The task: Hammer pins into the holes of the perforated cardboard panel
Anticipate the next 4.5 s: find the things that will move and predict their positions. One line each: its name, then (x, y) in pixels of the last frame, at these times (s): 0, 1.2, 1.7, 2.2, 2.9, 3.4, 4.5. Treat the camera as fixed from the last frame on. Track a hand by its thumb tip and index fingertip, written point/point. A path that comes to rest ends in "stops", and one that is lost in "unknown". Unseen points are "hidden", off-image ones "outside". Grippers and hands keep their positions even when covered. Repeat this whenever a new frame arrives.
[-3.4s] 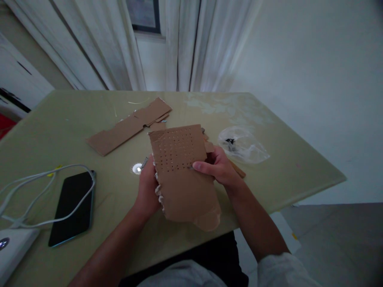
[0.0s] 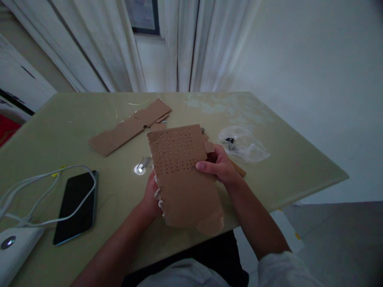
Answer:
perforated cardboard panel: (184, 176) (182, 173) (183, 169) (182, 172) (183, 173) (182, 174) (183, 163)
right hand: (196, 167)/(192, 154) (194, 168)/(189, 154) (188, 170)/(186, 155) (187, 173)/(186, 158) (186, 175)/(188, 161) (186, 176)/(188, 162) (191, 157)/(192, 146)

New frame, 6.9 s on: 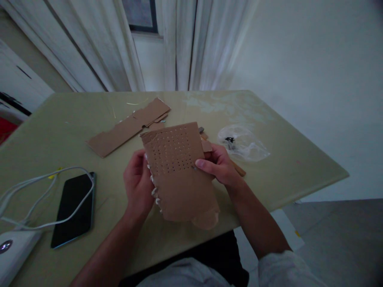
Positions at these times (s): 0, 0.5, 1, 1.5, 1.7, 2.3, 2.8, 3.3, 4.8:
perforated cardboard panel: (180, 173) (179, 168) (179, 166) (196, 165) (194, 167) (192, 168) stops
small metal pin: hidden hidden (161, 171) (154, 155) (155, 155) (158, 155) (155, 156) (161, 157) (163, 158)
left hand: (153, 155)/(154, 156) (181, 170)/(183, 167) (158, 172)/(158, 171) (154, 152)/(156, 155) (157, 152)/(157, 156) (152, 148)/(152, 152) (152, 147)/(152, 148) (161, 150)/(157, 155) (160, 151)/(160, 152)
right hand: (196, 163)/(190, 153) (187, 166)/(184, 155) (190, 160)/(188, 151) (204, 149)/(203, 149) (200, 150)/(196, 149) (194, 151)/(196, 153) (194, 150)/(203, 158) (194, 150)/(198, 155) (194, 147)/(200, 153)

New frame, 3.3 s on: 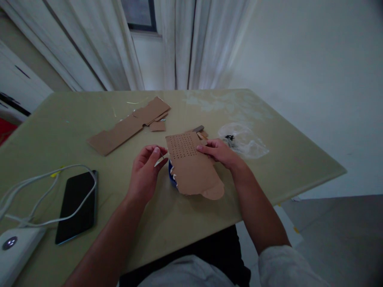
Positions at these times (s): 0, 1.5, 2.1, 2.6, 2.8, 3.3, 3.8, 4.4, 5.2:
small metal pin: (162, 155) (165, 155) (171, 156) (173, 157) stops
left hand: (162, 148)/(159, 152) (162, 148)/(162, 150) (171, 153)/(170, 153) (173, 155)/(172, 154) stops
right hand: (195, 148)/(199, 153) (195, 145)/(201, 151) (208, 130)/(210, 143) (207, 131)/(211, 142) (206, 133)/(211, 141) (205, 136)/(210, 141) (207, 143)/(209, 142) stops

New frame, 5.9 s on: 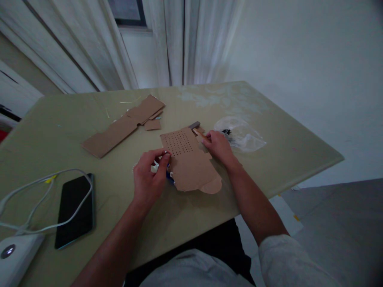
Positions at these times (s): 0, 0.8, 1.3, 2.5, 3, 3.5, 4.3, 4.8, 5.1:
wooden-handled hammer: (206, 139) (206, 139) (206, 139) (215, 141) (200, 146) (196, 147) stops
right hand: (204, 140)/(205, 140) (204, 140)/(205, 140) (204, 141)/(205, 140) (205, 138)/(219, 145) (194, 142)/(208, 147) (192, 143)/(204, 149) stops

